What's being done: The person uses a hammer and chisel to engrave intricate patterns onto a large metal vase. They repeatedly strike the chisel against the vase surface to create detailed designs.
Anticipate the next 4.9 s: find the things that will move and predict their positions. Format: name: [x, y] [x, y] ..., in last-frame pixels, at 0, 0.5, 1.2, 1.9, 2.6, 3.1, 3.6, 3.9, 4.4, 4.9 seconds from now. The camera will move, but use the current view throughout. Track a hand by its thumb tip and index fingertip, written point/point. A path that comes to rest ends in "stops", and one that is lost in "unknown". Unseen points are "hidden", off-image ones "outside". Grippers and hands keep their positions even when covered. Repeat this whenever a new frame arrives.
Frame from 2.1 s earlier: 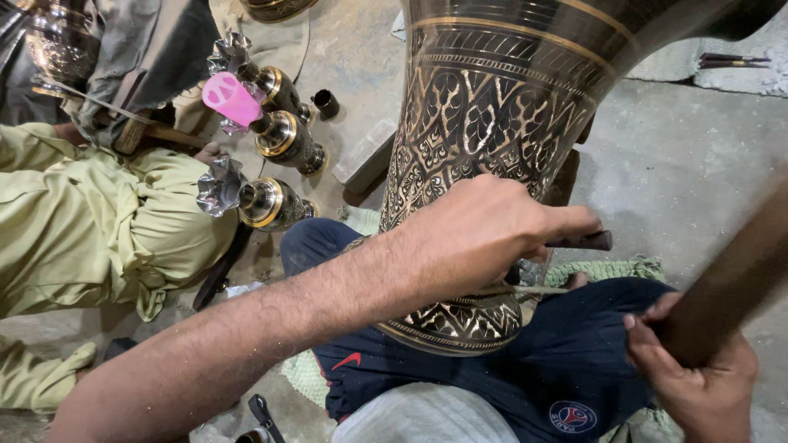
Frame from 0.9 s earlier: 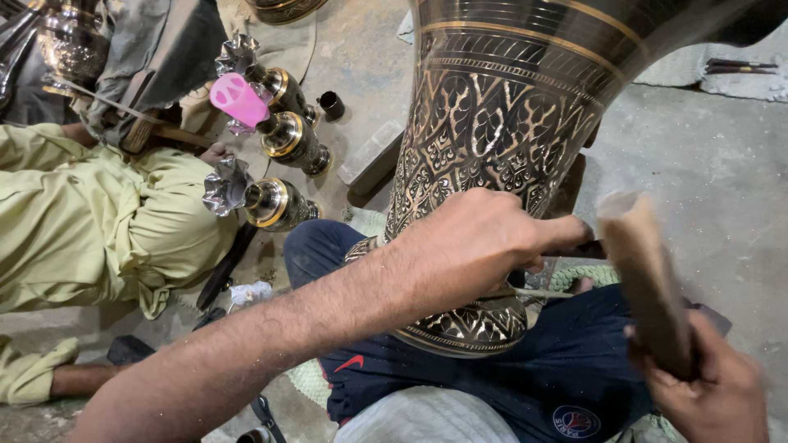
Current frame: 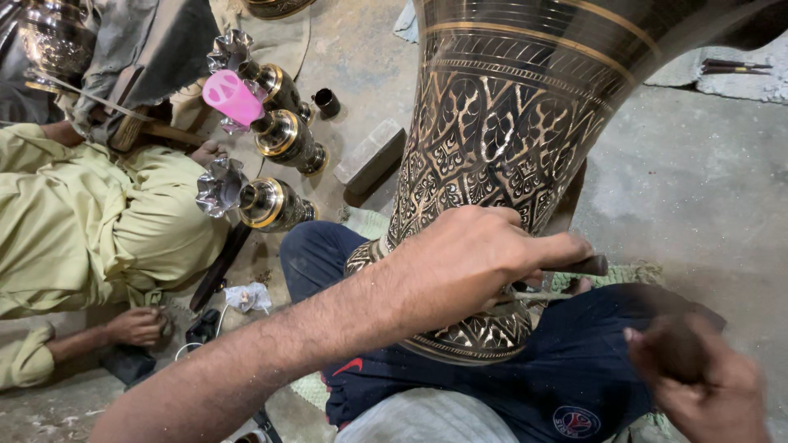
metal chisel: [566, 265] [564, 277] [486, 228] [490, 230] hidden hidden [507, 237] [511, 241] [516, 249] [522, 256]
wooden mallet stick: [675, 338] [743, 370] [733, 252] [640, 202] [625, 227] [624, 232] [665, 261] [620, 250] [622, 252] [684, 247]
left hand: [532, 280]/[589, 248] [533, 288]/[581, 262] [497, 250]/[492, 211] [488, 244]/[490, 212] [499, 255]/[496, 232] [497, 258]/[496, 234] [497, 266]/[505, 231] [508, 261]/[499, 246] [496, 273]/[511, 236] [507, 275]/[520, 240]
right hand: [639, 344]/[657, 339] [643, 331]/[671, 323] [684, 324]/[695, 315] [732, 254]/[740, 242] [735, 241]/[733, 226] [732, 267]/[724, 243] [736, 274]/[731, 245] [717, 273]/[732, 248] [710, 285]/[714, 256] [738, 269]/[754, 248]

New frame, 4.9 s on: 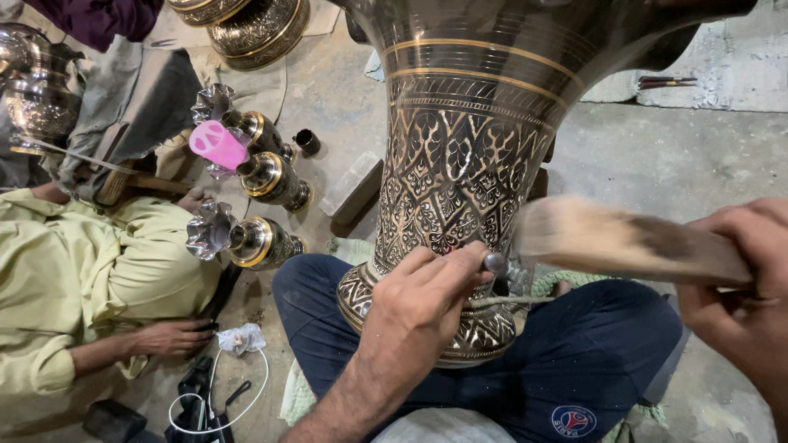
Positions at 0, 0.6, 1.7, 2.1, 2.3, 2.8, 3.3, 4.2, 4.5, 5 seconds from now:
metal chisel: [486, 263] hidden [531, 215] [535, 217] [537, 224] [535, 228] [539, 228] [536, 238] [533, 243] [528, 252]
wooden mallet stick: [634, 246] [580, 265] [679, 273] [709, 239] [677, 274] [742, 307] [713, 270] [717, 290] [640, 284] [710, 326]
left hand: [475, 283]/[483, 249] [475, 282]/[479, 261] [519, 235]/[550, 192] [517, 234]/[547, 200] [516, 240]/[551, 206] [520, 248]/[552, 210] [522, 243]/[559, 209] [522, 252]/[560, 220] [514, 262]/[555, 226] [512, 260]/[552, 238]
right hand: [681, 263]/[690, 242] [658, 282]/[658, 252] [637, 344]/[643, 323] [652, 306]/[663, 286] [652, 307]/[668, 288] [688, 309]/[708, 296] [632, 313]/[649, 298] [629, 325]/[648, 313] [617, 329]/[637, 309] [608, 325]/[636, 311]

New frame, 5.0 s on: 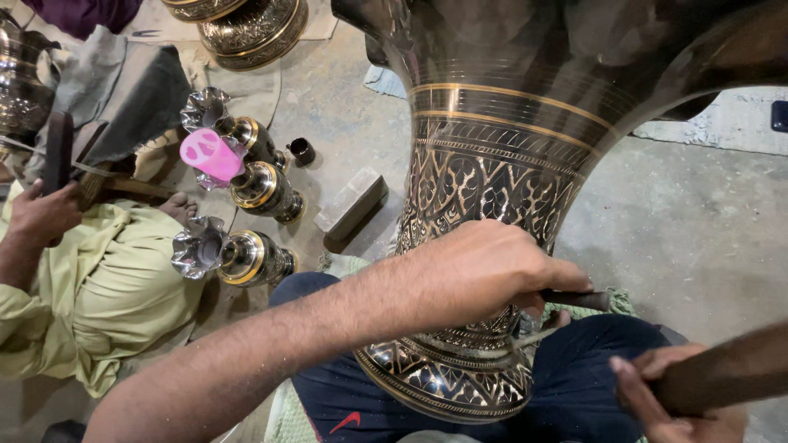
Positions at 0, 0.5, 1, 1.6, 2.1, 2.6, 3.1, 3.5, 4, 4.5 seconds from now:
metal chisel: [566, 297] [543, 271] [549, 269] [552, 282] [554, 292] [549, 297] [545, 301] [539, 304] [516, 306] [519, 308]
wooden mallet stick: [729, 372] [759, 362] [666, 268] [678, 293] [719, 311] [738, 344] [711, 316] [739, 335] [647, 304] [757, 342]
left hand: [549, 303]/[593, 284] [534, 288]/[562, 245] [517, 286]/[560, 243] [538, 303]/[563, 271] [541, 314]/[578, 276] [537, 321]/[571, 286] [528, 319]/[557, 286] [522, 324]/[548, 291] [508, 323]/[535, 285] [499, 324]/[525, 290]
right hand: [624, 361]/[653, 349] [712, 337]/[734, 331] [703, 312]/[720, 320] [678, 322]/[700, 319] [670, 329]/[686, 325] [646, 317]/[675, 314] [676, 325]/[694, 330] [682, 337]/[693, 328] [682, 334]/[696, 329] [678, 326]/[694, 327]

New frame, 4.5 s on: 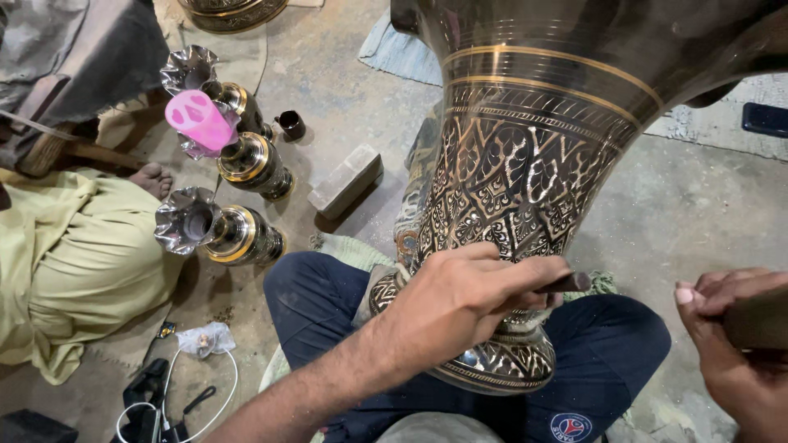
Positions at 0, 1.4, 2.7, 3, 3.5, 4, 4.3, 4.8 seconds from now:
metal chisel: [557, 284] [583, 221] [561, 244] [558, 243] [568, 247] [578, 251] [602, 247] [595, 251]
wooden mallet stick: [757, 320] [688, 277] [595, 240] [606, 237] [591, 256] [614, 249] [728, 226] [623, 255]
left hand: [533, 300]/[566, 266] [558, 242]/[595, 197] [545, 251]/[578, 222] [545, 254]/[569, 236] [549, 270]/[564, 257] [559, 264]/[587, 243] [566, 270]/[609, 225] [570, 270]/[594, 243]
right hand: [682, 306]/[700, 306] [634, 325]/[643, 308] [660, 284]/[662, 253] [655, 291]/[659, 261] [666, 298]/[671, 269] [658, 302]/[664, 274] [663, 300]/[674, 278] [679, 284]/[688, 269]

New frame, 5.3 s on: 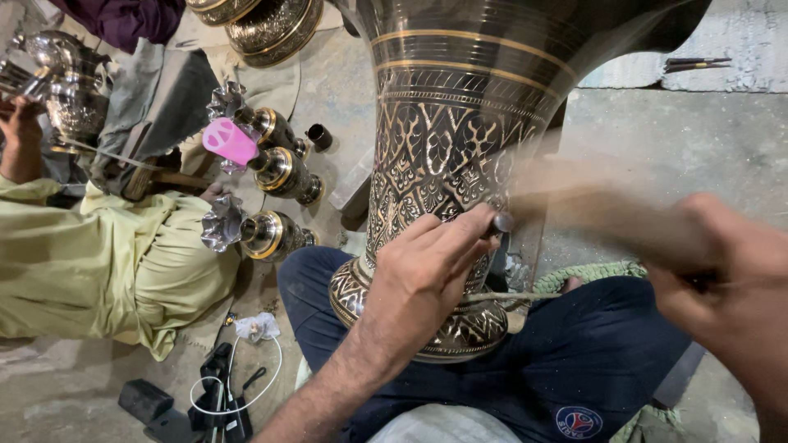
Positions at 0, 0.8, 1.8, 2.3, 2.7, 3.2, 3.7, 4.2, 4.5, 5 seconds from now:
metal chisel: [492, 228] hidden [409, 149] [514, 174] [509, 168] [507, 170] [504, 173] [501, 177] [492, 184] [494, 184]
wooden mallet stick: [616, 221] [559, 232] [751, 328] [747, 252] [779, 215] [669, 192] [764, 195] [753, 222] [653, 206] [761, 233]
left hand: [480, 252]/[487, 217] [489, 257]/[490, 234] [429, 173]/[434, 127] [502, 197]/[530, 147] [499, 189]/[523, 143] [492, 194]/[518, 141] [489, 197]/[514, 148] [488, 201]/[512, 158] [486, 207]/[508, 161] [482, 208]/[507, 162]
right hand: [654, 258]/[658, 230] [621, 255]/[638, 237] [641, 323]/[660, 325] [700, 330]/[704, 300] [703, 263]/[718, 258] [699, 239]/[722, 242] [688, 229]/[706, 228] [687, 234]/[700, 231] [687, 239]/[703, 232] [686, 233]/[709, 236]

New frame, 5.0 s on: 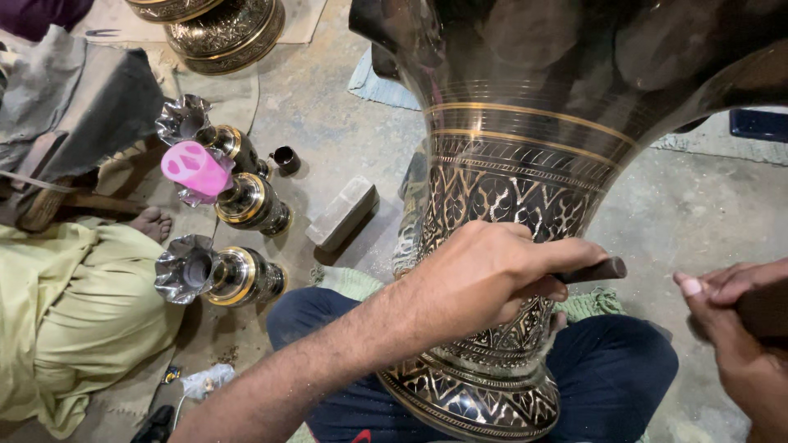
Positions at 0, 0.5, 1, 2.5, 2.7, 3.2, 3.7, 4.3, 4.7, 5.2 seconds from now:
metal chisel: [584, 272] [581, 277] [578, 282] [495, 225] [494, 224] [494, 238] [494, 228] [496, 233] [497, 240] [507, 253]
wooden mallet stick: [763, 308] [672, 271] [785, 312] [638, 183] [644, 155] [587, 202] [639, 111] [549, 187] [546, 206] [544, 217]
left hand: [566, 294]/[602, 253] [561, 299]/[573, 270] [560, 303]/[583, 268] [499, 246]/[505, 204] [490, 245]/[504, 206] [505, 250]/[507, 230] [496, 246]/[501, 213] [511, 251]/[503, 233] [513, 253]/[506, 230] [515, 264]/[512, 242]
right hand: [695, 298]/[718, 304] [696, 302]/[702, 305] [694, 300]/[716, 303] [766, 218]/[748, 199] [752, 200]/[737, 180] [733, 221]/[713, 185] [761, 218]/[732, 183] [685, 234]/[672, 191] [690, 241]/[672, 194] [683, 245]/[669, 203]

